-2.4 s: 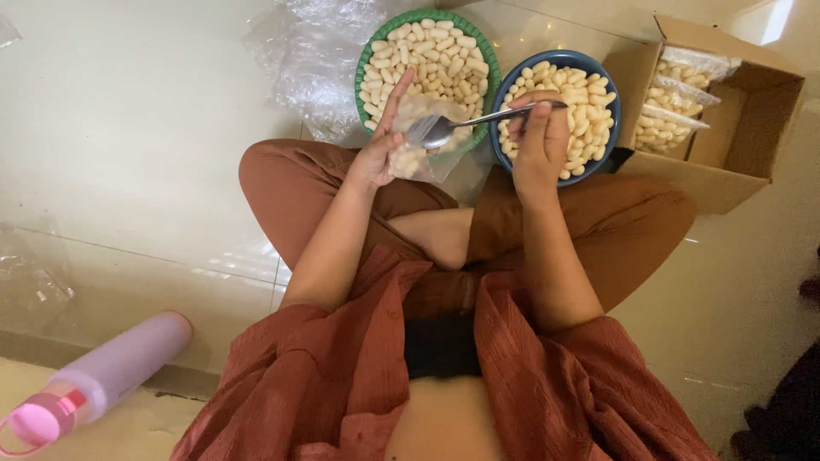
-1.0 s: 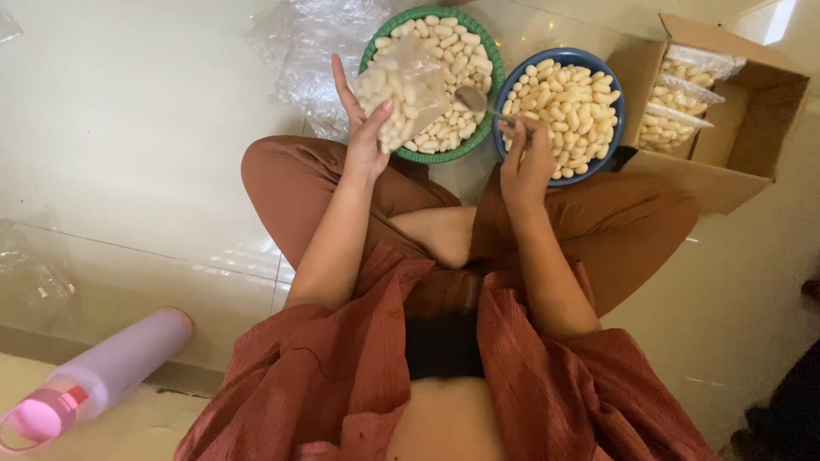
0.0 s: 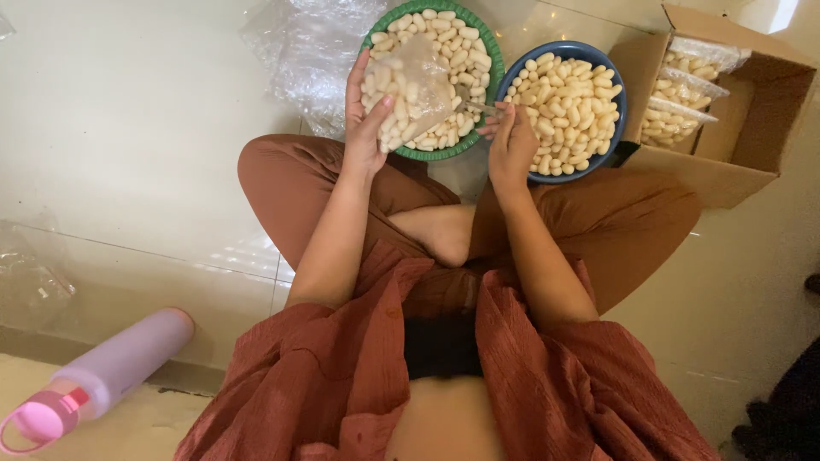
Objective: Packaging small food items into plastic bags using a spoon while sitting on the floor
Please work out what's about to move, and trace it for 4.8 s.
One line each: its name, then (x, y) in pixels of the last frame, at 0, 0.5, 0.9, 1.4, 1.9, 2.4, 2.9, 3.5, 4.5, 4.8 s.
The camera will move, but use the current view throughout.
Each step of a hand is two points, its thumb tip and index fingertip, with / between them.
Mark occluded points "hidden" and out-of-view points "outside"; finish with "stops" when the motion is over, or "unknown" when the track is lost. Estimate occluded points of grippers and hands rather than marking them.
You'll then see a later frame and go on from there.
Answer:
metal spoon: (479, 106) (473, 103) (503, 93) (450, 119) (466, 118) (524, 201) stops
clear plastic bag of puffed snacks: (406, 92) (402, 90) (400, 90) (402, 98) (395, 98) (442, 116) (514, 169) (529, 201) (518, 178) (500, 155)
left hand: (396, 100)/(365, 52) (393, 98)/(350, 47) (377, 88)/(329, 59) (379, 94)/(347, 60) (359, 87)/(382, 65) (412, 108)/(438, 92) (495, 180)/(485, 121) (537, 198)/(529, 168) (495, 194)/(505, 203) (491, 197)/(496, 170)
right hand: (511, 109)/(493, 108) (520, 113)/(499, 105) (564, 107)/(538, 97) (507, 135)/(489, 116) (491, 134)/(487, 123) (452, 182)/(485, 123) (555, 164)/(547, 141) (552, 169)/(542, 166) (507, 213)/(509, 211) (569, 246)/(579, 145)

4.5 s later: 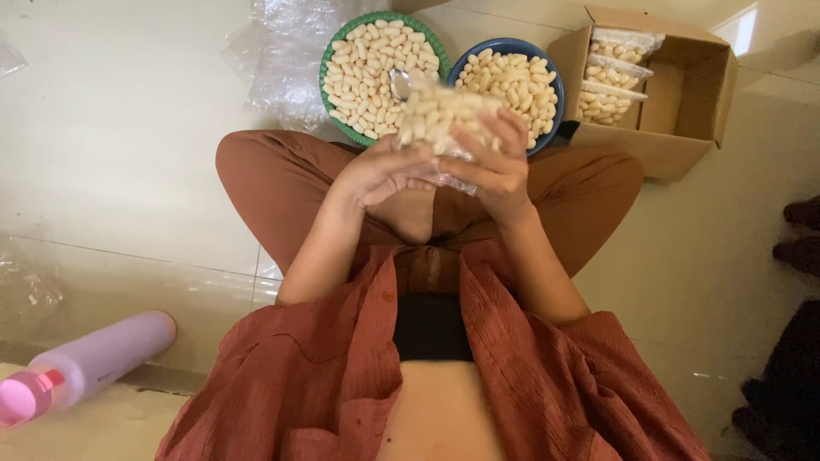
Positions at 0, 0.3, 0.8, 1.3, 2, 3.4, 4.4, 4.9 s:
left hand: (427, 145)/(439, 155) (431, 157)/(436, 136) (431, 155)/(441, 150) (435, 149)/(438, 159) (433, 135)/(433, 160) (448, 149)/(450, 129) (447, 170)/(446, 135) (440, 161)/(441, 143)
right hand: (442, 164)/(442, 162) (484, 172)/(489, 92) (448, 158)/(453, 143) (437, 151)/(439, 141) (457, 146)/(459, 170) (444, 158)/(442, 151) (439, 145)/(454, 120) (437, 141)/(469, 116)

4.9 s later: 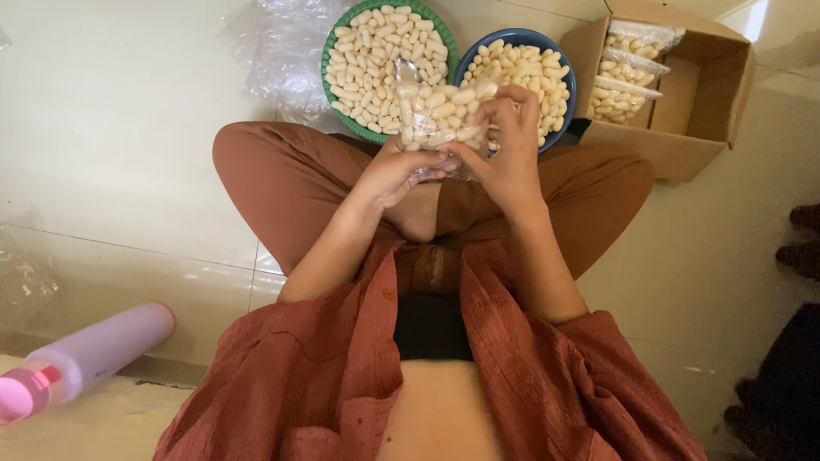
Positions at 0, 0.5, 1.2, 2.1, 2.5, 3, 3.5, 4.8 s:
clear plastic bag of puffed snacks: (443, 124) (433, 117) (439, 127) (424, 104) (432, 104) (450, 117) (458, 127) (476, 113)
left hand: (446, 160)/(448, 140) (445, 149)/(447, 134) (462, 159)/(455, 146) (450, 137)/(442, 136) (450, 144)/(447, 131) (457, 159)/(458, 136) (429, 162)/(433, 172) (433, 133)/(414, 141)
right hand: (445, 142)/(479, 116) (460, 144)/(486, 94) (458, 153)/(484, 103) (440, 169)/(454, 165) (428, 142)/(431, 137) (447, 148)/(452, 124) (436, 159)/(438, 124) (448, 150)/(443, 120)

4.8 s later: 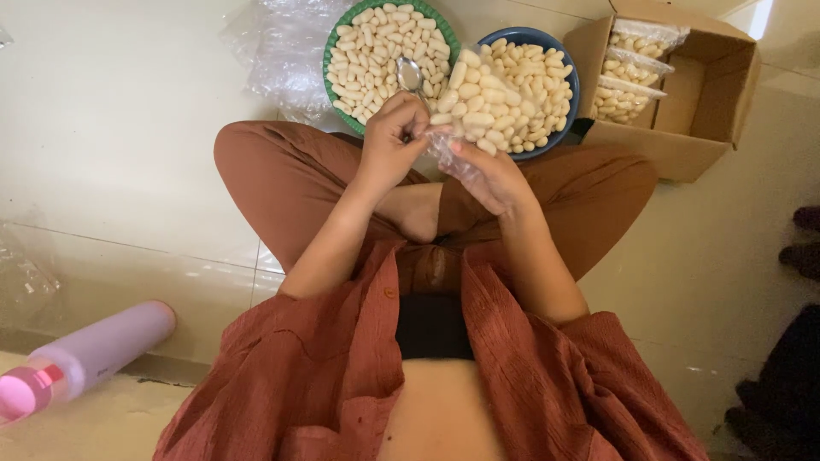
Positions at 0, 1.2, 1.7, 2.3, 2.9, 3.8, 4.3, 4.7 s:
clear plastic bag of puffed snacks: (479, 109) (481, 98) (499, 95) (507, 95) (525, 94) (495, 124) (507, 119) (512, 118)
left hand: (436, 130)/(417, 137) (427, 134)/(418, 140) (422, 141)/(407, 143) (426, 120)/(415, 114) (411, 118)/(408, 137) (433, 164)/(432, 169) (445, 174)/(431, 142) (414, 159)/(416, 133)
right hand: (451, 146)/(446, 116) (481, 123)/(446, 118) (494, 110)/(467, 103) (497, 93)/(484, 80) (520, 93)/(511, 77) (486, 123)/(478, 119) (503, 115)/(496, 109) (515, 114)/(510, 108)

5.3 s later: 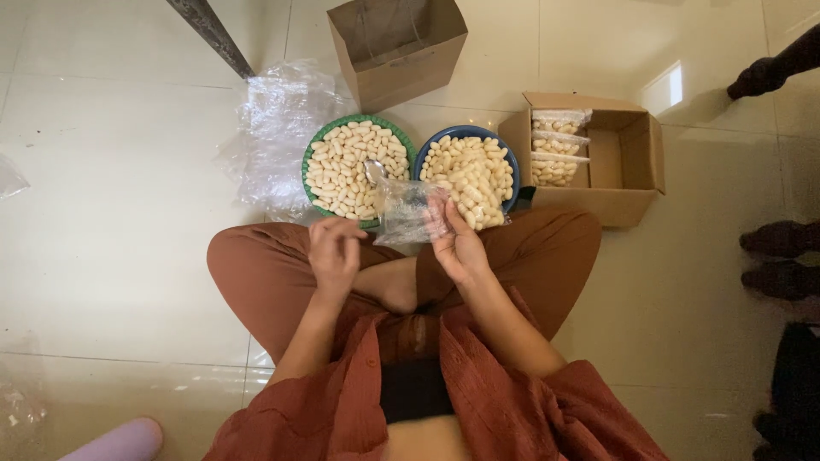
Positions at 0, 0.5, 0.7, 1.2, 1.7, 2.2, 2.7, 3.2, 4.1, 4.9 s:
clear plastic bag of puffed snacks: (451, 202) (459, 204) (462, 205) (459, 204) (454, 204) (448, 206) (437, 210) (433, 211) (439, 210) (440, 211)
left hand: (351, 231)/(360, 233) (390, 254)/(390, 240) (392, 260)/(386, 251) (394, 255)/(385, 248) (389, 242)/(379, 232) (378, 232)/(369, 205) (367, 247)/(372, 229) (357, 248)/(349, 254) (363, 239)/(355, 248) (364, 240)/(355, 242)
right hand: (450, 198)/(446, 193) (452, 201)/(446, 195) (455, 201)/(447, 194) (454, 203)/(446, 194) (446, 204)/(438, 197) (442, 208)/(436, 202) (429, 215)/(422, 211) (424, 213)/(417, 210) (430, 212)/(422, 211) (433, 210)/(426, 210)

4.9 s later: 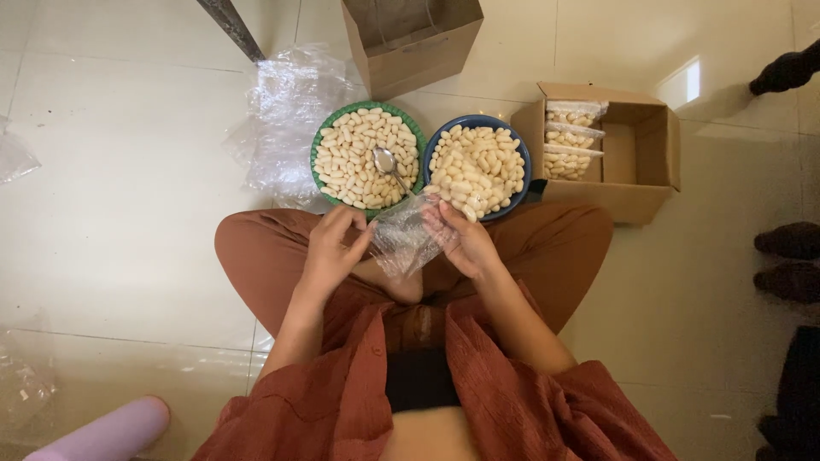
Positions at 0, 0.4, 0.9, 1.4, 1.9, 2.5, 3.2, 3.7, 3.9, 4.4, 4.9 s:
clear plastic bag of puffed snacks: (450, 201) (450, 198) (448, 201) (409, 240) (408, 233) (409, 237) (409, 252) (413, 253) (420, 251) (410, 229) (418, 231)
left hand: (373, 228)/(363, 230) (368, 223)/(358, 222) (356, 211)/(344, 208) (399, 232)/(413, 229) (394, 210)/(398, 195) (399, 212)/(397, 227) (405, 238)/(409, 238) (412, 257)/(411, 243) (424, 249)/(421, 246) (392, 205)/(412, 211) (400, 209)/(406, 219)
right hand: (443, 200)/(435, 200) (443, 199)/(438, 202) (444, 200)/(440, 204) (417, 226)/(403, 234) (418, 232)/(418, 223) (420, 225)/(424, 212) (448, 216)/(468, 172) (428, 233)/(424, 233) (433, 219)/(434, 211) (437, 210)/(433, 217) (429, 215)/(430, 203)

